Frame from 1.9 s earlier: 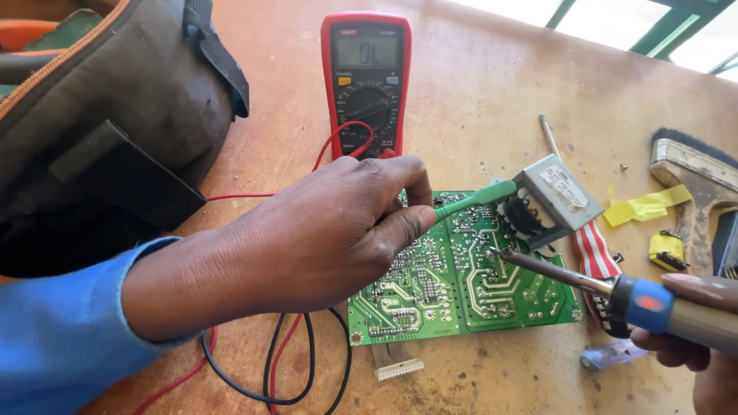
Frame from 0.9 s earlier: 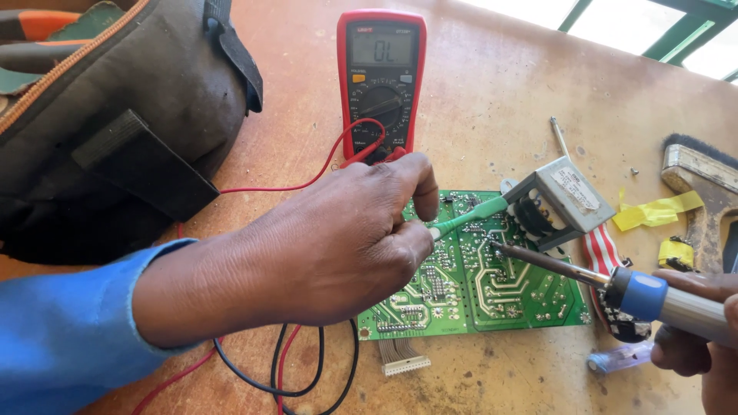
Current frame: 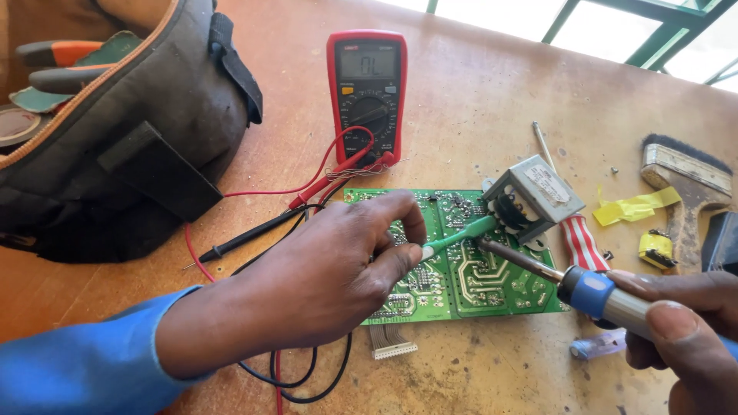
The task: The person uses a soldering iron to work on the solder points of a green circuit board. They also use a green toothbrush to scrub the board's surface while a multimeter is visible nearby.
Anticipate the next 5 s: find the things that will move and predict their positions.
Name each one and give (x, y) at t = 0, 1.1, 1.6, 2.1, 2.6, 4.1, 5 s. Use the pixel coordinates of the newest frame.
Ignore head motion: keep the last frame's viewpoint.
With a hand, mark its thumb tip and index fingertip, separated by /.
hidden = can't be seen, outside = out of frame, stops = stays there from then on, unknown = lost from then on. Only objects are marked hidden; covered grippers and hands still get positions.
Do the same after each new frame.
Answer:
green toothbrush: (457, 237) (421, 238) (381, 232) (411, 224) (413, 228) (465, 224) (417, 273)
soldering iron with blue collar: (588, 293) (600, 307) (609, 317) (620, 305) (631, 285) (587, 288) (588, 297)
left hand: (421, 253)/(414, 255) (378, 244)/(363, 267) (338, 231)/(321, 260) (367, 232)/(364, 243) (373, 240)/(368, 248) (446, 255)/(441, 257) (381, 292)/(378, 304)
right hand: (658, 304)/(624, 282) (667, 325)/(630, 297) (682, 341)/(642, 309) (705, 318)/(653, 287) (705, 282)/(651, 269) (653, 306)/(615, 273) (653, 312)/(621, 290)

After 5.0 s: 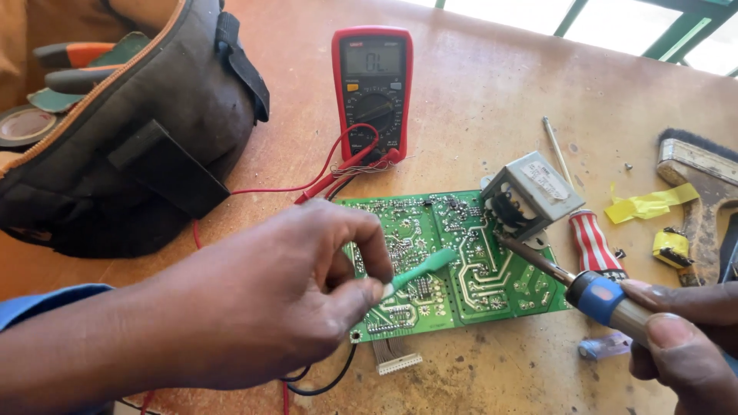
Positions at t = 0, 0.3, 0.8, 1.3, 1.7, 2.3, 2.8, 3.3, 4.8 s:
green toothbrush: (417, 271) (446, 250) (429, 195) (425, 190) (423, 193) (450, 221) (398, 268) (375, 249) (482, 179)
soldering iron with blue collar: (596, 297) (603, 302) (622, 297) (633, 301) (643, 288) (621, 291) (617, 300) (613, 306) (640, 285)
left hand: (381, 290)/(378, 302) (406, 273)/(405, 279) (401, 224)/(401, 227) (397, 221)/(399, 223) (396, 224)/(396, 222) (421, 251)/(417, 253) (356, 285)/(356, 303) (338, 270)/(338, 285) (453, 201)/(442, 219)
right hand: (664, 314)/(631, 291) (659, 324)/(634, 297) (706, 313)/(652, 278) (714, 306)/(657, 282) (707, 280)/(657, 267) (696, 293)/(644, 268) (689, 310)/(647, 285) (688, 324)/(643, 293) (699, 285)/(658, 260)

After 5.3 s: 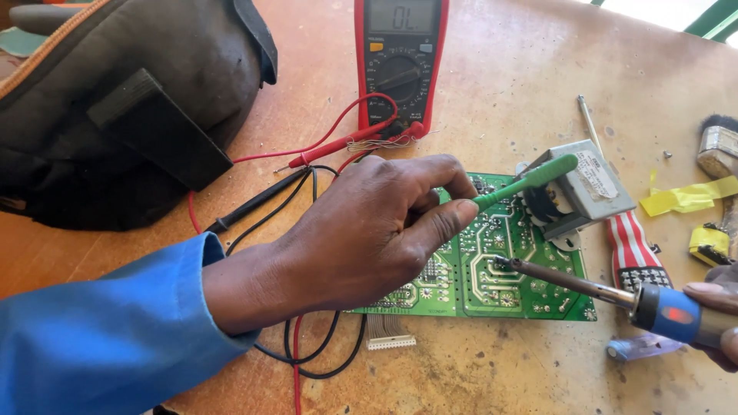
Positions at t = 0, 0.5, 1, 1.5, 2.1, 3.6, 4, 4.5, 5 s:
green toothbrush: (513, 188) (524, 198) (483, 251) (474, 255) (459, 276) (458, 245) (464, 247) (485, 265) (434, 267)
soldering iron with blue collar: (658, 305) (650, 325) (629, 324) (631, 316) (640, 344) (657, 305) (656, 315) (636, 319) (664, 330)
green circuit board: (462, 246) (462, 246) (462, 246) (462, 247) (467, 249) (466, 247) (466, 247) (467, 248) (478, 251)
left hand: (474, 211)/(468, 214) (474, 218)/(463, 242) (438, 271)/(430, 275) (432, 273)/(425, 273) (413, 291)/(402, 295) (413, 261)/(396, 272) (418, 266)/(400, 279) (440, 279)/(418, 284) (383, 279)/(344, 298)

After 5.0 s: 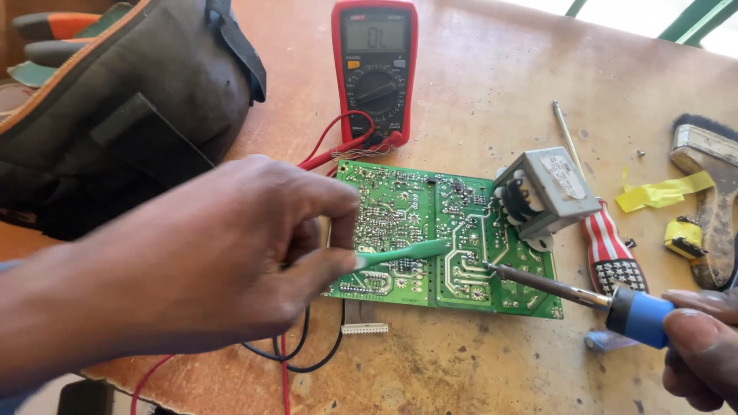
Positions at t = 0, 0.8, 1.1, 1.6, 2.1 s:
green toothbrush: (398, 254) (443, 213) (454, 203) (452, 214) (454, 219)
soldering iron with blue collar: (641, 317) (636, 320) (632, 326) (641, 328) (622, 336)
left hand: (352, 267)/(314, 284) (395, 233)/(366, 249) (412, 225)/(391, 231) (412, 235)/(394, 234) (414, 239)/(398, 236)
right hand: (682, 315)/(664, 297) (681, 322)/(663, 295) (678, 336)/(657, 306) (676, 341)/(659, 311) (640, 338)/(656, 351)

